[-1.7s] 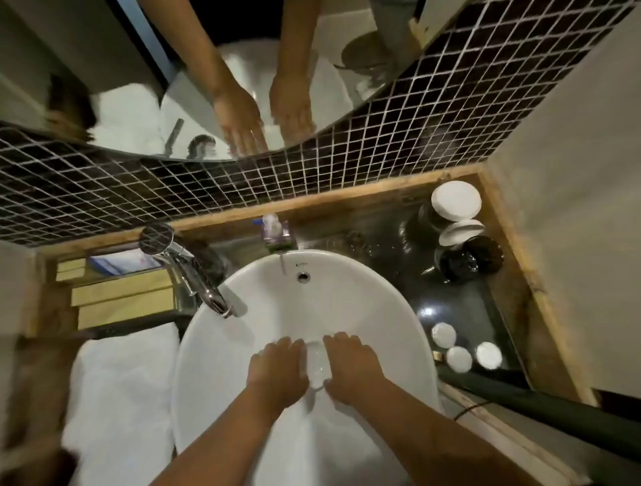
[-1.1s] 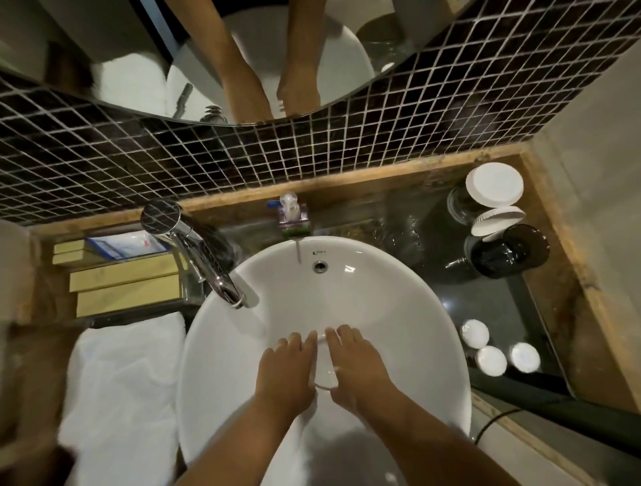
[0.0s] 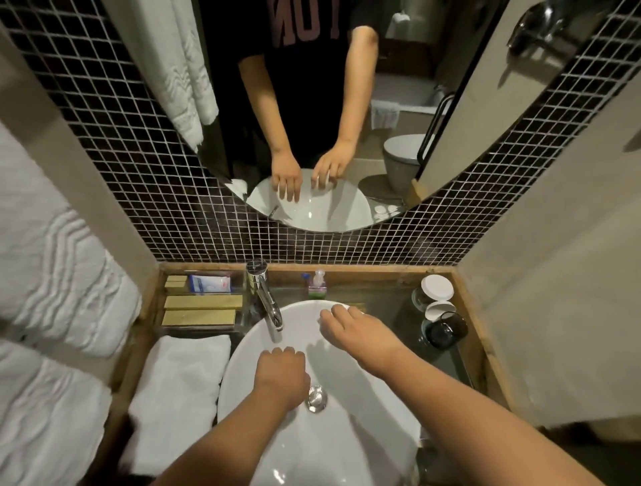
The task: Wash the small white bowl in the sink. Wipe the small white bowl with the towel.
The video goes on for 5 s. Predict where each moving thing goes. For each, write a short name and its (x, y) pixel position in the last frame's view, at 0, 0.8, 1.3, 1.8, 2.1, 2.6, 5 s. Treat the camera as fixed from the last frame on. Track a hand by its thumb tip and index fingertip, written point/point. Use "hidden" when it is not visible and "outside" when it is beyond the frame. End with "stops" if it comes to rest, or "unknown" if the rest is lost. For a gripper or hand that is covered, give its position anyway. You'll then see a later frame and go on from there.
small white shell-shaped bowl: (335, 329) (308, 351) (272, 373) (249, 392) (242, 402) (245, 398) (229, 373)
white hand towel: (178, 399) (178, 399) (178, 399) (178, 399) (178, 399) (175, 391) (193, 373)
left hand: (301, 367)/(294, 359) (275, 358)/(265, 339) (213, 387)/(208, 373) (217, 388)/(206, 359) (221, 386)/(202, 353) (220, 361)/(212, 338) (199, 394)/(217, 374)
right hand: (360, 346)/(326, 311) (316, 370)/(300, 319) (285, 407)/(279, 341) (244, 430)/(257, 365) (235, 440)/(251, 380) (231, 398)/(249, 379) (234, 353)/(221, 359)

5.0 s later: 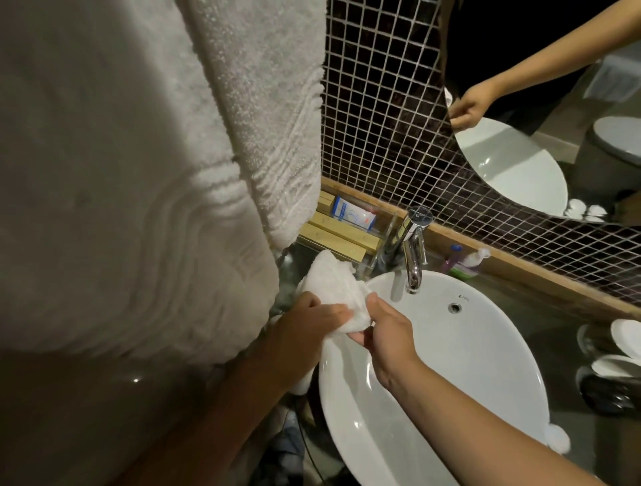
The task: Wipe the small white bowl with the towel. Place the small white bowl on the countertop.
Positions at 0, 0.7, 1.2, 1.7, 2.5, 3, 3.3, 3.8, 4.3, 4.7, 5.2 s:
small white shell-shaped bowl: (359, 313) (338, 326) (324, 309) (365, 318) (377, 332) (386, 343) (437, 349) (510, 341) (546, 326) (549, 331) (527, 334)
white hand towel: (329, 296) (305, 340) (299, 349) (300, 319) (312, 294) (294, 283) stops
left hand: (330, 318)/(351, 308) (313, 308)/(333, 293) (300, 320)/(310, 312) (302, 276)/(288, 254) (311, 333)/(295, 291) (340, 343)/(332, 286) (438, 376)/(468, 303) (511, 373)/(544, 317) (557, 350)/(588, 302) (576, 333)/(580, 316) (543, 335)/(545, 316)
right hand: (371, 296)/(355, 296) (352, 301)/(345, 296) (336, 287)/(332, 276) (380, 300)/(377, 291) (393, 314)/(391, 309) (405, 325)/(411, 342) (442, 332)/(448, 347) (540, 374)/(557, 310) (535, 341)/(586, 304) (550, 336)/(572, 319) (543, 345)/(551, 337)

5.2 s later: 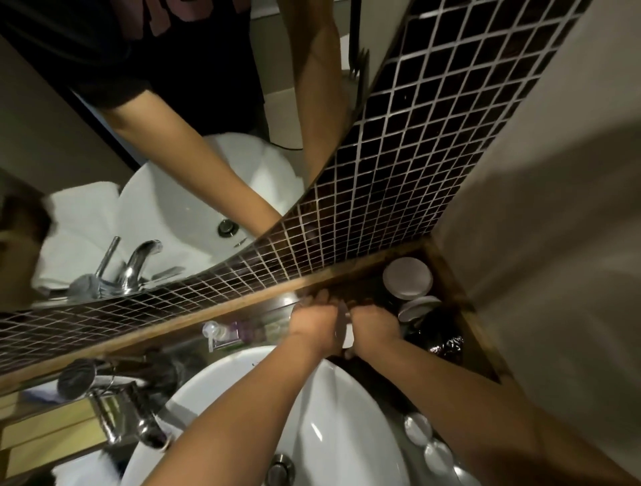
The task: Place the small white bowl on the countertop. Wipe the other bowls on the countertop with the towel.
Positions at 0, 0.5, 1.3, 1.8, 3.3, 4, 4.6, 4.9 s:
small white-topped cup: (418, 429) (418, 429) hidden hidden hidden (309, 356) (337, 375) (356, 396)
small white-topped cup: (439, 457) (439, 457) (434, 452) (431, 449) (352, 338) (340, 324) (346, 325) (346, 325)
small white-topped cup: (467, 478) (467, 478) hidden hidden hidden hidden hidden (479, 461)
left hand: (345, 335)/(339, 307) (348, 352)/(337, 304) (417, 457)/(426, 419) (418, 438)/(426, 414) (326, 344)/(320, 328) (319, 345)/(317, 342) (350, 375)/(341, 353) (405, 429)/(393, 403)
right hand: (352, 343)/(356, 324) (353, 347)/(354, 306) outside/(440, 430) (436, 459)/(435, 421) (344, 344)/(349, 327) (339, 326)/(337, 310) (422, 418)/(417, 396) (463, 456)/(464, 411)

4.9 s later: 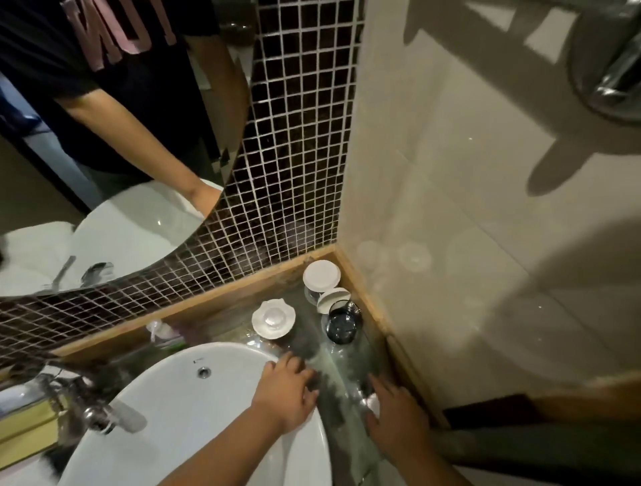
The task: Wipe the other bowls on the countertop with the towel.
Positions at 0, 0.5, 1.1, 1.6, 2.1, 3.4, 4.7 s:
small white-topped cup: (280, 372) (309, 399) hidden hidden (255, 320) (272, 319) (271, 321)
small white-topped cup: (374, 404) (353, 391) (264, 313) (267, 315) hidden hidden hidden
left hand: (317, 388)/(311, 374) (315, 396)/(308, 380) (253, 359)/(263, 340) (256, 348)/(262, 333) (255, 330)/(256, 309) (264, 324)/(262, 318) (262, 331)/(262, 322)
right hand: (364, 406)/(368, 373) (355, 431)/(348, 394) (267, 316)/(261, 309) (263, 323)/(257, 303) (271, 325)/(257, 311) (282, 323)/(281, 313) (278, 324)/(282, 320)

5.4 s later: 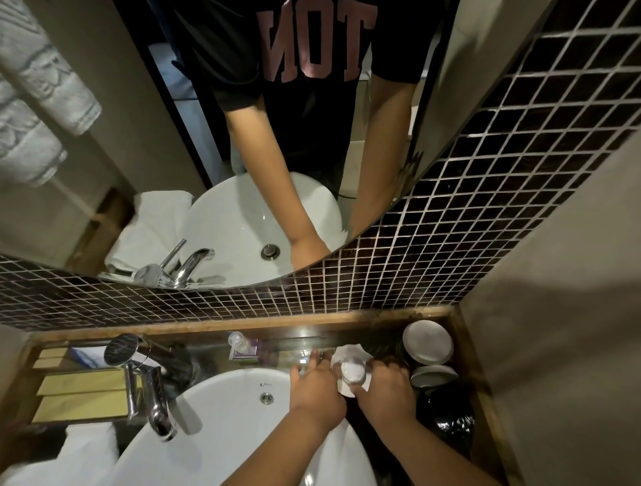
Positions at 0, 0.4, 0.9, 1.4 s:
left hand: (334, 390)/(338, 357) (342, 393)/(345, 359) (346, 389)/(347, 355) (336, 393)/(330, 369)
right hand: (353, 379)/(366, 360) (350, 381)/(366, 360) (352, 378)/(366, 358) (351, 396)/(363, 366)

